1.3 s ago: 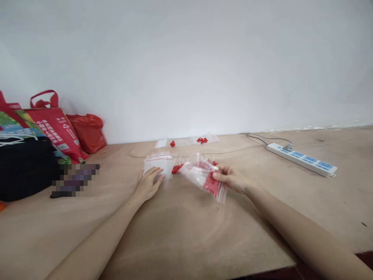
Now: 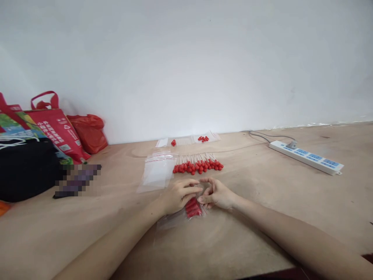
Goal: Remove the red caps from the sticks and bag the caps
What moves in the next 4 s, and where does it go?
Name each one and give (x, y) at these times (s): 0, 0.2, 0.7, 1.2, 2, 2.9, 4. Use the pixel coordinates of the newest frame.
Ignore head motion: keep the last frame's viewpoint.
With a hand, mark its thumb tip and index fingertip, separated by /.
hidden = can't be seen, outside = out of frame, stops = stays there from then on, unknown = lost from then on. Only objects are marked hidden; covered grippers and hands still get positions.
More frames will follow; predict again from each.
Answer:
clear zip bag: (182, 212) (182, 212) (184, 212) (182, 211) (183, 207) (189, 195) (191, 196)
bunch of red-capped sticks: (190, 208) (191, 208) (191, 208) (189, 206) (188, 203) (191, 195) (199, 193)
left hand: (194, 194)/(202, 192) (197, 194)/(201, 196) (195, 193)/(198, 199) (193, 192)/(196, 194) (188, 191)/(194, 188) (187, 206)/(191, 185) (189, 207)/(193, 186)
right hand: (195, 202)/(199, 182) (196, 201)/(199, 182) (201, 199)/(201, 189) (201, 197)/(196, 199) (205, 194)/(204, 197) (200, 197)/(194, 188) (202, 204)/(199, 195)

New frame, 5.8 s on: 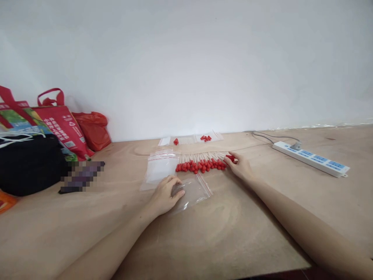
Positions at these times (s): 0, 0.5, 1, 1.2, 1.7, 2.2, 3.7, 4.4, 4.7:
clear zip bag: (192, 192) (184, 199) (162, 168) (164, 169) (161, 168) (161, 165) stops
red cap: hidden hidden hidden hidden hidden (178, 168) (176, 169) (184, 178) (184, 181)
clear glass stick: hidden hidden hidden hidden hidden (179, 160) (187, 162) (194, 177) (194, 180)
left hand: (182, 191)/(183, 187) (181, 196)/(182, 189) (162, 168)/(157, 163) (160, 170)/(158, 165) (171, 181)/(170, 171) (182, 192)/(187, 178) (175, 170)/(175, 170) (186, 183)/(188, 178) (185, 182)/(185, 186)
right hand: (226, 159)/(228, 153) (226, 163)/(225, 160) (227, 160)/(224, 159) (226, 161)/(224, 159) (225, 161)/(224, 160) (209, 193)/(202, 180) (208, 187)/(202, 175) (195, 180)/(192, 178) (195, 182)/(194, 182)

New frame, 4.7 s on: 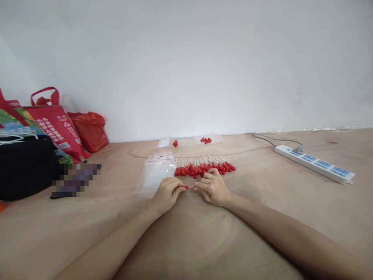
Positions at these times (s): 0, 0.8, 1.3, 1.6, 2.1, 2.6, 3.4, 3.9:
red cap: (183, 187) (174, 184) (160, 175) (161, 178) hidden hidden (159, 179) (159, 179)
clear glass stick: (194, 187) (205, 183) (194, 182) (185, 185) (186, 191) stops
red cap: (177, 173) (177, 173) (177, 173) (177, 173) (177, 173) (176, 172) (189, 190) (191, 192)
clear glass stick: hidden hidden hidden hidden (178, 163) (178, 163) (201, 190) (203, 193)
left hand: (185, 187)/(184, 192) (172, 183)/(173, 187) (162, 176)/(161, 171) (165, 179)/(161, 174) (166, 180)/(167, 175) (178, 174)/(178, 173) (183, 192)/(187, 189) (189, 194)/(190, 192)
right hand: (195, 188)/(194, 188) (206, 186)/(203, 184) (197, 184)/(194, 186) (185, 191)/(187, 193) (179, 201)/(185, 192) (201, 186)/(200, 185) (197, 192)/(195, 190) (197, 199)/(199, 193)

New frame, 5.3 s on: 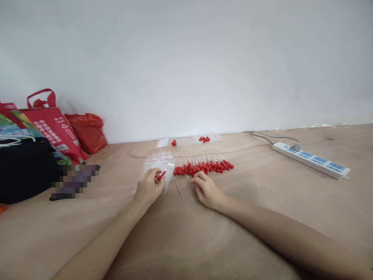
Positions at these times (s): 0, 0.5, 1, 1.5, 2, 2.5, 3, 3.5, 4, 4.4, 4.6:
clear glass stick: (192, 180) (178, 187) (178, 191) (178, 191) (178, 191) (178, 191) (178, 191) (178, 191) (178, 191) (181, 185) (182, 187)
red cap: (175, 172) (175, 172) (175, 172) (179, 167) (185, 192) (183, 197) (179, 196) (155, 174) (161, 179) stops
clear glass stick: hidden hidden (177, 162) (188, 161) (197, 192) (194, 196) (192, 197) (191, 182) (180, 184) (182, 185) (185, 187)
left hand: (162, 177)/(162, 175) (171, 184)/(171, 184) (174, 181)/(175, 180) (179, 167)/(178, 169) (177, 194)/(179, 193) (184, 196)/(184, 198) (176, 195)/(176, 200) (156, 176)/(155, 172) (175, 199)/(170, 198) (181, 200)/(178, 194) (182, 198)/(178, 193)
right hand: (198, 187)/(188, 183) (182, 189)/(177, 186) (197, 191)/(191, 187) (201, 188)/(196, 187) (195, 193)/(191, 187) (194, 197)/(192, 197) (199, 195)/(197, 197) (199, 188)/(193, 185) (184, 189)/(183, 191) (179, 197)/(181, 193) (185, 198)/(184, 191)

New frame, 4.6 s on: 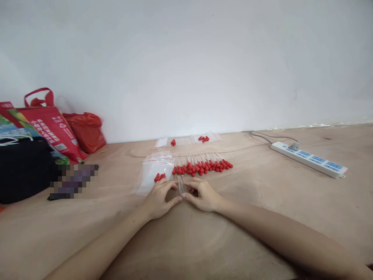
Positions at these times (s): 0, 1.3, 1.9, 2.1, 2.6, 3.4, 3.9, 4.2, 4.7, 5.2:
red cap: (174, 171) (177, 164) (179, 191) (180, 196) (179, 198) (156, 172) (159, 176) stops
clear glass stick: (176, 161) (187, 158) (192, 191) (191, 196) (189, 197) (190, 180) (185, 184) (186, 186) stops
left hand: (181, 197)/(177, 192) (177, 166)/(175, 168) (180, 195)/(181, 192) (181, 195)/(179, 200) (178, 196)/(178, 203) (158, 172)/(155, 168) (180, 192)/(176, 192) (184, 202)/(179, 190) (182, 199)/(179, 186) (174, 172)/(172, 169)
right hand: (184, 197)/(183, 190) (193, 189)/(189, 184) (192, 194)/(189, 191) (192, 197)/(189, 197) (193, 199)/(192, 199) (194, 183)/(188, 181) (186, 190)/(190, 192) (186, 188)/(189, 193) (188, 189)/(189, 195) (192, 187)/(189, 185)

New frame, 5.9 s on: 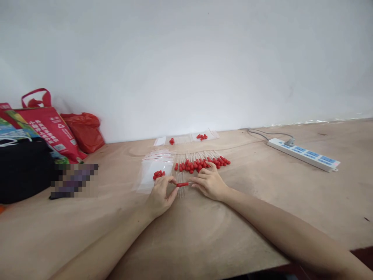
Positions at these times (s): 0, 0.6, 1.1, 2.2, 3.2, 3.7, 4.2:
red cap: (182, 184) (181, 191) (181, 192) (150, 169) (160, 173) stops
clear glass stick: (194, 183) (192, 191) (191, 192) (190, 175) (186, 184) stops
left hand: (176, 187)/(177, 184) (181, 192)/(182, 194) (180, 193)/(181, 197) (151, 171)/(152, 163) (178, 190)/(175, 189) stops
right hand: (192, 185)/(189, 181) (191, 190)/(190, 190) (192, 192)/(192, 192) (197, 178)/(190, 175) (180, 198)/(182, 182) (189, 166)/(192, 164) (190, 161)/(193, 165)

